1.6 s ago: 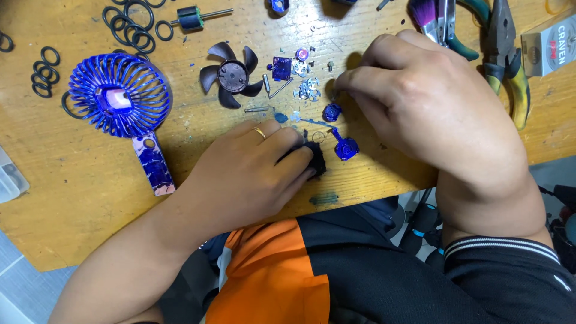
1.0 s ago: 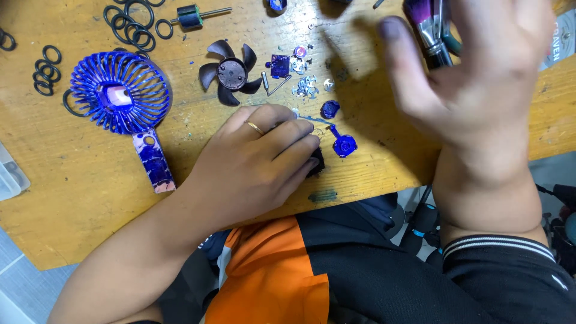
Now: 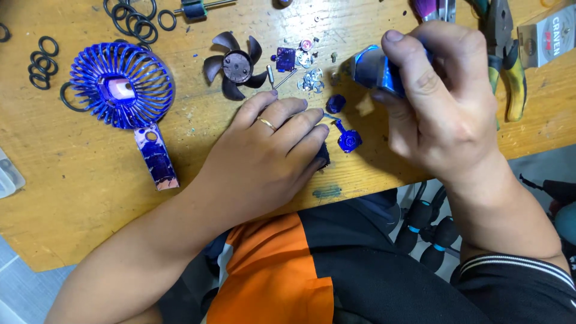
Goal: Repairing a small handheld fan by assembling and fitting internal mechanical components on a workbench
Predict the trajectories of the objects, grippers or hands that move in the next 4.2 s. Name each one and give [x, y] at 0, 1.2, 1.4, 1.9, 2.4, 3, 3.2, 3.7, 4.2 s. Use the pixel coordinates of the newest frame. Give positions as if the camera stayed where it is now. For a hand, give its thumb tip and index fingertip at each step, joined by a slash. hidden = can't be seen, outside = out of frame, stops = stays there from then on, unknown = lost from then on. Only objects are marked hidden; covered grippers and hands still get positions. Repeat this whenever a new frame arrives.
blue hexagonal metal block: [383, 71] [379, 60] [377, 64] [378, 64] [380, 64] [380, 67] [372, 74] [365, 75] [376, 74]
left hand: [321, 154]/[321, 130] [320, 152]/[319, 130] [322, 154]/[318, 128] [324, 139]/[327, 112] [359, 156]/[332, 86] [349, 151]/[332, 66] [353, 143]/[327, 57] [336, 129]/[322, 59] [317, 116]/[315, 67]
right hand: [389, 69]/[394, 33] [377, 65]/[374, 26] [380, 67]/[375, 30] unknown

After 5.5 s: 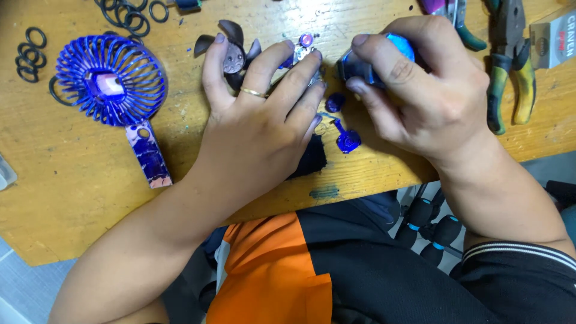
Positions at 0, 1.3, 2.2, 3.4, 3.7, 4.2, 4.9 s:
blue hexagonal metal block: [373, 62] [386, 46] [362, 73] [366, 71] [365, 72] [371, 66] [375, 60]
left hand: [313, 106]/[315, 89] [304, 110]/[321, 84] [303, 106]/[311, 76] [297, 106]/[308, 73] [307, 107]/[310, 73] [308, 121]/[300, 63] [306, 112]/[303, 77]
right hand: [357, 76]/[366, 38] [365, 62]/[377, 26] [344, 91]/[344, 58] [346, 89]/[346, 57] [344, 92]/[344, 56] [349, 84]/[349, 50] [355, 76]/[358, 43]

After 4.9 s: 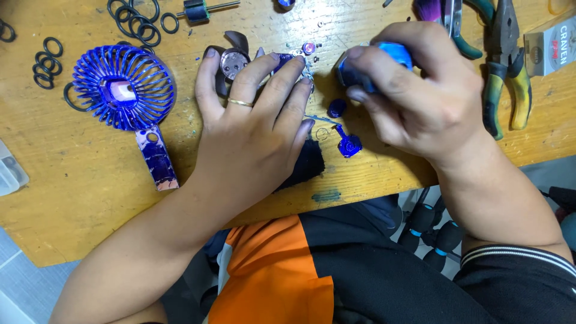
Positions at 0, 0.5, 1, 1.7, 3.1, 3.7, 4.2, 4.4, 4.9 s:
blue hexagonal metal block: [373, 67] [408, 46] [369, 72] [363, 80] [357, 89] [359, 84] [355, 87] [355, 88] [410, 47]
left hand: [307, 117]/[303, 84] [316, 112]/[321, 88] [315, 121]/[320, 91] [307, 121]/[315, 96] [316, 138]/[301, 118] [312, 136]/[300, 113] [304, 122]/[296, 114] [308, 127]/[296, 110] [336, 145]/[328, 92]
right hand: [353, 83]/[355, 51] [406, 58]/[425, 7] [349, 96]/[348, 59] [346, 101]/[344, 69] [339, 108]/[331, 84] [339, 103]/[335, 78] [335, 104]/[330, 79] [338, 106]/[332, 83] [410, 60]/[425, 12]

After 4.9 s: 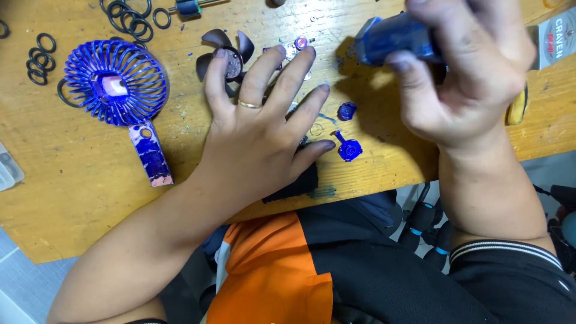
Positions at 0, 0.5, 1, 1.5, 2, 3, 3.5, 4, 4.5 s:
blue hexagonal metal block: [400, 40] [435, 21] [449, 25] [449, 25] [449, 23] [407, 39] [399, 45] [406, 45] [405, 47]
left hand: [329, 141]/[320, 87] [335, 136]/[332, 68] [359, 158]/[348, 82] [375, 153]/[362, 74] [375, 141]/[361, 61] [331, 146]/[314, 82] [334, 149]/[315, 82] [303, 71]/[301, 74] [295, 71]/[296, 81]
right hand: [399, 53]/[413, 5] [438, 28]/outside [455, 31]/outside [451, 30]/outside [456, 27]/outside [406, 44]/outside [399, 50]/[414, 2] [405, 55]/outside [406, 56]/[421, 2]

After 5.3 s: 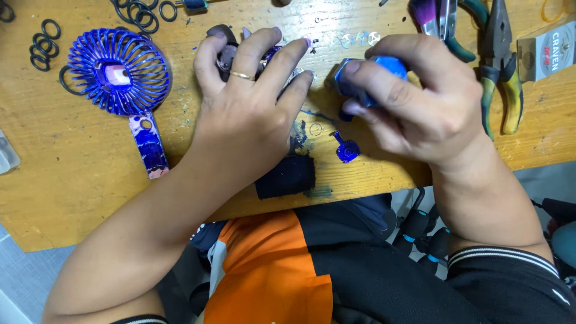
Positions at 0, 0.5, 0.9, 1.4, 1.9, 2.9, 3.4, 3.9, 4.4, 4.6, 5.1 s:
blue hexagonal metal block: [369, 79] [366, 79] [357, 79] [359, 83] [356, 82] [357, 79] [350, 85] [349, 86] [436, 48] [444, 46] [454, 37]
left hand: [294, 88]/[304, 76] [289, 92]/[302, 74] [290, 93]/[301, 74] [288, 90]/[299, 73] [286, 90]/[298, 72] [287, 93]/[298, 73] [278, 101]/[298, 72] [282, 109]/[300, 73] [334, 129]/[331, 80] [345, 118]/[349, 71] [359, 105]/[377, 48]
right hand: [348, 101]/[350, 66] [346, 99]/[342, 71] [338, 100]/[337, 71] [336, 106]/[335, 77] [337, 104]/[335, 77] [332, 95]/[333, 68] [319, 101]/[336, 57] [320, 99]/[332, 63] [415, 47]/outside [424, 38]/outside [440, 40]/outside

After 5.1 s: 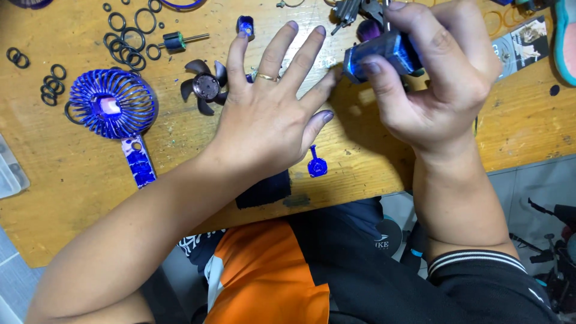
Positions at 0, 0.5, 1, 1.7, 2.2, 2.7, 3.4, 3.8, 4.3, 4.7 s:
blue hexagonal metal block: [382, 58] [354, 73] [352, 74] [348, 77] [319, 93] [312, 89] [316, 89] [312, 90] [324, 80] [318, 79]
left hand: [326, 119]/[336, 70] [274, 135]/[278, 101] [302, 114]/[285, 105] [297, 95]/[285, 101] [264, 105]/[259, 95] [243, 101]/[250, 94] [246, 98]/[248, 88] [251, 100]/[251, 91] [250, 102]/[256, 95] [302, 137]/[291, 94]
right hand: [368, 60]/[394, 11] [344, 73]/[364, 28] [341, 75]/[360, 32] [334, 81]/[352, 36] [301, 113]/[298, 81] [298, 106]/[295, 79] [300, 111]/[294, 84] [297, 102]/[288, 84] [318, 92]/[311, 90] [312, 100]/[310, 96]

